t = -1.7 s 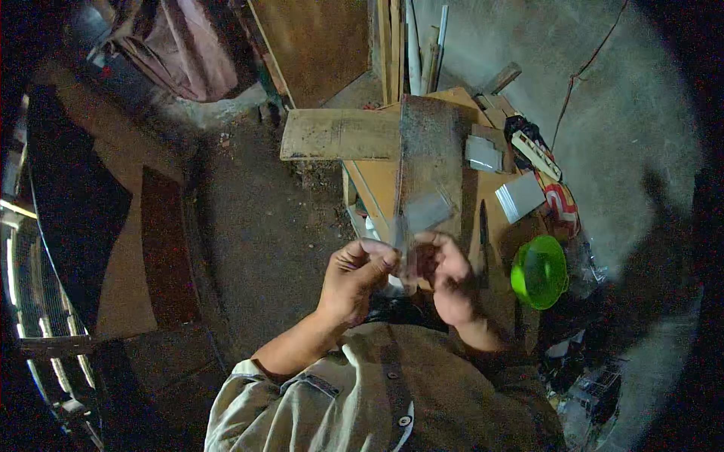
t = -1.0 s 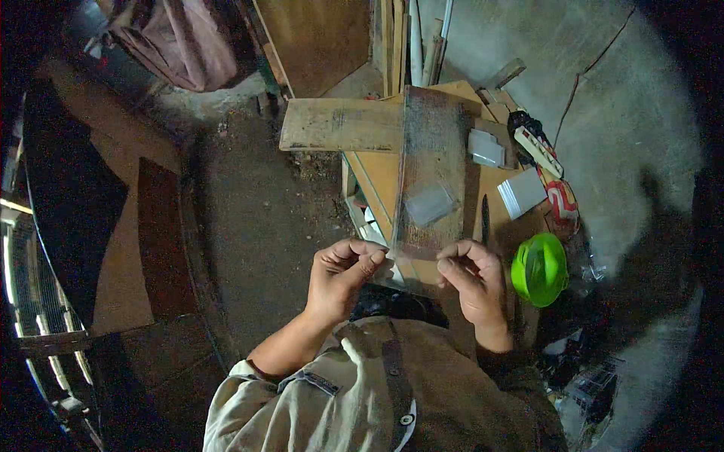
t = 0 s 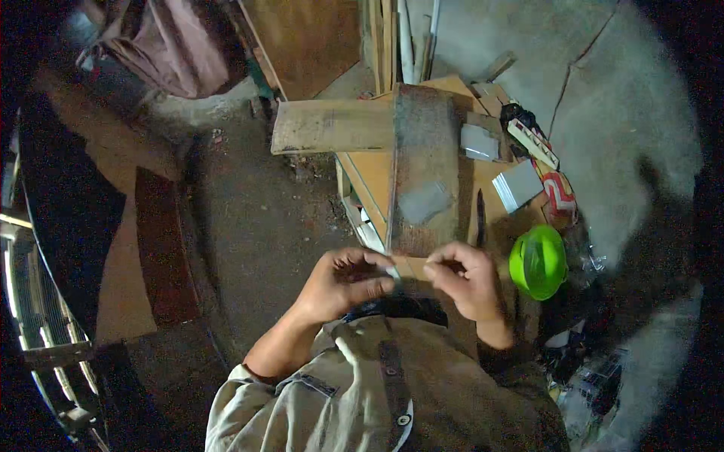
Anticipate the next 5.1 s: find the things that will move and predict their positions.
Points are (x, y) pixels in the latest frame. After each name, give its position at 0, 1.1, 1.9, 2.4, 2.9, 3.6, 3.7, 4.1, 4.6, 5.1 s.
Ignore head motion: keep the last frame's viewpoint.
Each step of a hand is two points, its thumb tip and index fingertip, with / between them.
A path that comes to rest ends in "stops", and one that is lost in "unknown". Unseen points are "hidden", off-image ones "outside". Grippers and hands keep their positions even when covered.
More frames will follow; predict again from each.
dark-bladed knife: (481, 224) (477, 231) (454, 278) (446, 269) (434, 267) (504, 213) (501, 213) (508, 203) (484, 237) (445, 274)
single clear plastic bag: (411, 272) (403, 255) (385, 225) (389, 274) (413, 282) (423, 277) (420, 275) (421, 277) (397, 275) (361, 236)
left hand: (384, 269)/(387, 261) (385, 249)/(386, 261) (366, 227)/(372, 238) (388, 254)/(392, 258) (407, 285)/(407, 285) (401, 268)/(405, 266) (399, 266)/(403, 264) (403, 283)/(406, 279) (390, 257)/(395, 263) (352, 233)/(360, 240)
right hand: (434, 262)/(434, 258) (475, 254)/(486, 241) (484, 311)/(493, 288) (477, 299)/(487, 275) (472, 292)/(480, 266) (429, 280)/(441, 272) (434, 276)/(445, 269) (439, 265)/(457, 253) (465, 280)/(477, 267) (467, 311)/(482, 293)

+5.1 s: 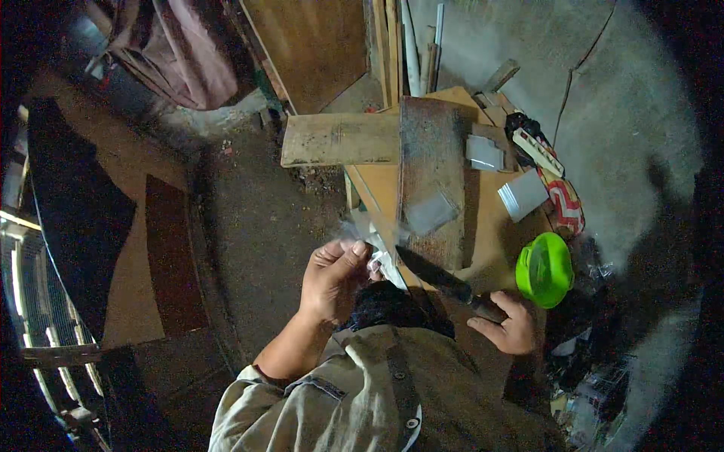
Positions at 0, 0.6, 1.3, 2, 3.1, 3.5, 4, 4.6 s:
dark-bladed knife: (449, 284) (437, 268) (490, 237) (486, 264) stops
single clear plastic bag: (366, 246) (399, 283) (408, 285) (431, 271) hidden hidden hidden hidden
stack of clear plastic bags: (431, 214) (431, 214) (431, 214) (431, 214) (431, 214) (441, 216) (441, 224) (449, 236)
left hand: (358, 244)/(366, 250) (394, 276)/(398, 280) (400, 276)/(404, 280) (426, 260)/(429, 260) (400, 221)/(404, 193) (414, 236)/(418, 205) (416, 244)/(423, 220) (423, 264)/(437, 240)
right hand: (471, 320)/(486, 302) (462, 308)/(478, 283) (489, 270)/(503, 257) (445, 265)/(440, 262) (449, 244)/(465, 237) (447, 231)/(463, 229) (439, 238)/(443, 224) (450, 236)/(460, 234)

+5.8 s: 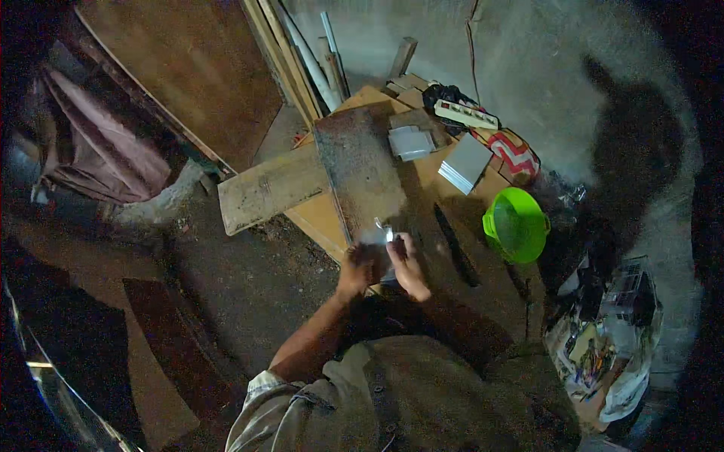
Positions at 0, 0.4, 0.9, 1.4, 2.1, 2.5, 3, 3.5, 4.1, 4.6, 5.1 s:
stack of clear plastic bags: (378, 246) (362, 254) (369, 255) (396, 245) (399, 246) (412, 235) (430, 236) (433, 235) (420, 242) stops
left hand: (372, 251)/(374, 245) (355, 249)/(358, 245) (366, 261)/(371, 253) (391, 260)/(395, 250) (381, 262)/(379, 249) (380, 263)/(377, 252) (363, 257)/(350, 245) (359, 251)/(352, 236) (392, 274)/(393, 255) (395, 270)/(398, 252) (404, 277)/(402, 248)
right hand: (388, 242)/(395, 235) (416, 237)/(427, 227) (405, 237)/(413, 230) (421, 245)/(425, 233) (410, 249)/(411, 247) (423, 238)/(423, 236) (442, 238)/(442, 237) (444, 241)/(442, 242) (431, 245)/(432, 247) (421, 243)/(429, 231) (415, 244)/(425, 230)

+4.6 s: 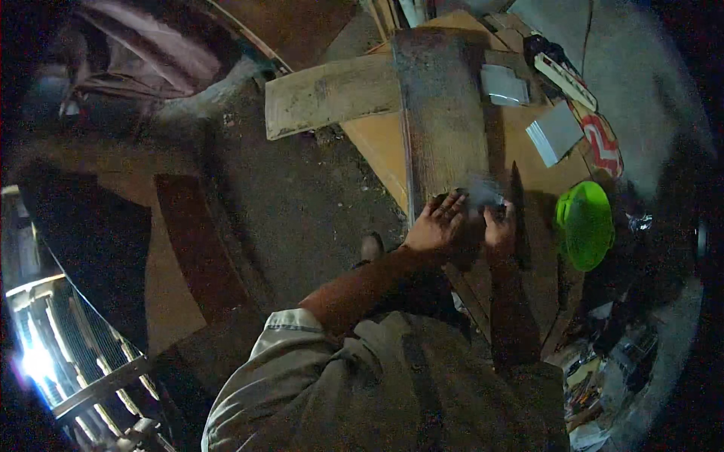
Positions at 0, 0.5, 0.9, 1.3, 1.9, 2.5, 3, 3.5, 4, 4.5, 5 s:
stack of clear plastic bags: (481, 205) (476, 199) (481, 200) (477, 204) (449, 225) (475, 197) (492, 189) (511, 180) (514, 183) (456, 198) (393, 214)
left hand: (447, 224)/(457, 206) (456, 236)/(464, 203) (456, 229)/(464, 202) (463, 203)/(447, 175) (443, 219)/(446, 211) (462, 199)/(461, 185) (469, 192)/(465, 192) (489, 193)/(485, 193) (498, 192)/(491, 195) (474, 187)/(471, 186) (383, 193)/(385, 194)
right hand: (484, 203)/(496, 192) (475, 200)/(490, 188) (481, 197)/(491, 191) (488, 200)/(492, 193) (456, 228)/(465, 213) (513, 198)/(517, 180) (524, 227)/(524, 171) (495, 255)/(486, 196) (535, 325)/(573, 211) (547, 231)/(553, 181) (485, 200)/(503, 189)

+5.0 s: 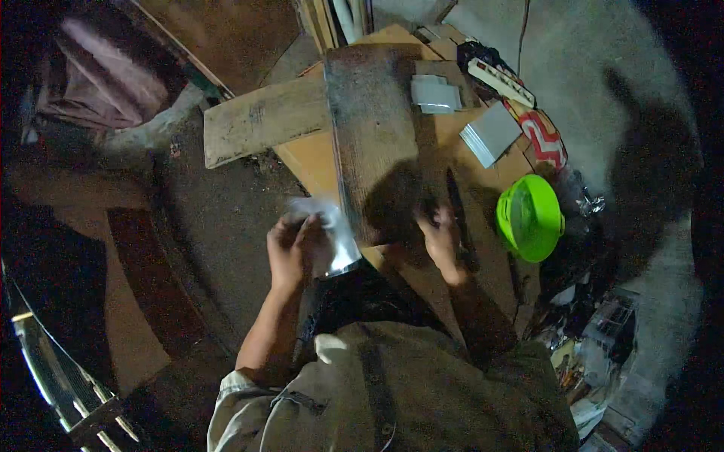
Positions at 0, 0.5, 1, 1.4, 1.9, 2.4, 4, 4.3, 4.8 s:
stack of clear plastic bags: (326, 235) (287, 265) (296, 263) (308, 265) (319, 262) (340, 249) (317, 256) (308, 257) (293, 256)
left hand: (314, 216)/(317, 216) (280, 251)/(283, 252) (288, 252)/(289, 255) (295, 252)/(296, 253) (309, 248)/(310, 253) (326, 236)/(330, 240) (308, 248)/(308, 254) (300, 251)/(301, 255) (285, 250)/(287, 253)
right hand: (422, 212)/(441, 199) (420, 197)/(429, 192) (414, 204)/(426, 194) (415, 194)/(427, 186) (421, 190)/(430, 186) (434, 190)/(442, 185) (415, 204)/(430, 193) (412, 207)/(426, 196) (419, 229)/(434, 212)

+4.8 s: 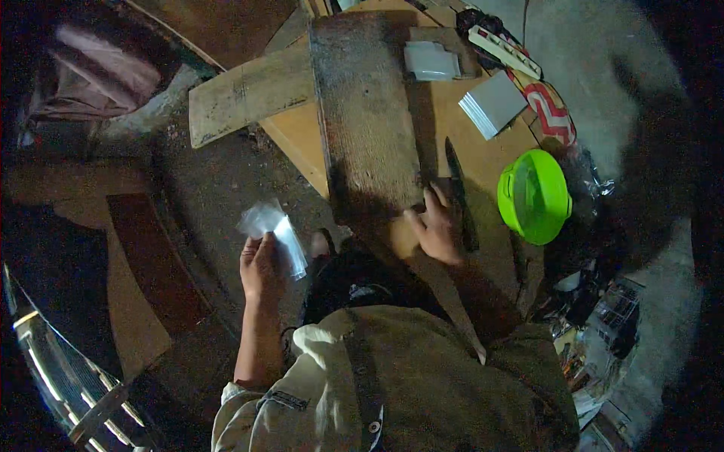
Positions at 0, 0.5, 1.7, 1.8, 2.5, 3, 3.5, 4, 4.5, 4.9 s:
stack of clear plastic bags: (275, 236) (338, 239) (273, 214) (275, 211) (323, 175) (319, 180) (306, 185) (326, 126) (367, 127) (382, 144)
left hand: (266, 230)/(269, 233) (321, 232)/(324, 233) (257, 199)/(258, 194) (256, 193)/(257, 188) (275, 174)/(275, 171) (284, 180)/(283, 170) (293, 178)/(295, 159) (308, 135)/(319, 137) (320, 139)/(319, 120) (296, 170)/(298, 156)
right hand: (412, 205)/(428, 186) (364, 237)/(369, 212) (427, 204)/(435, 190) (418, 211)/(426, 199) (342, 173)/(348, 159) (341, 176)/(349, 157) (325, 169)/(333, 138) (338, 136)/(341, 113) (376, 129)/(382, 109) (396, 153)/(399, 126)

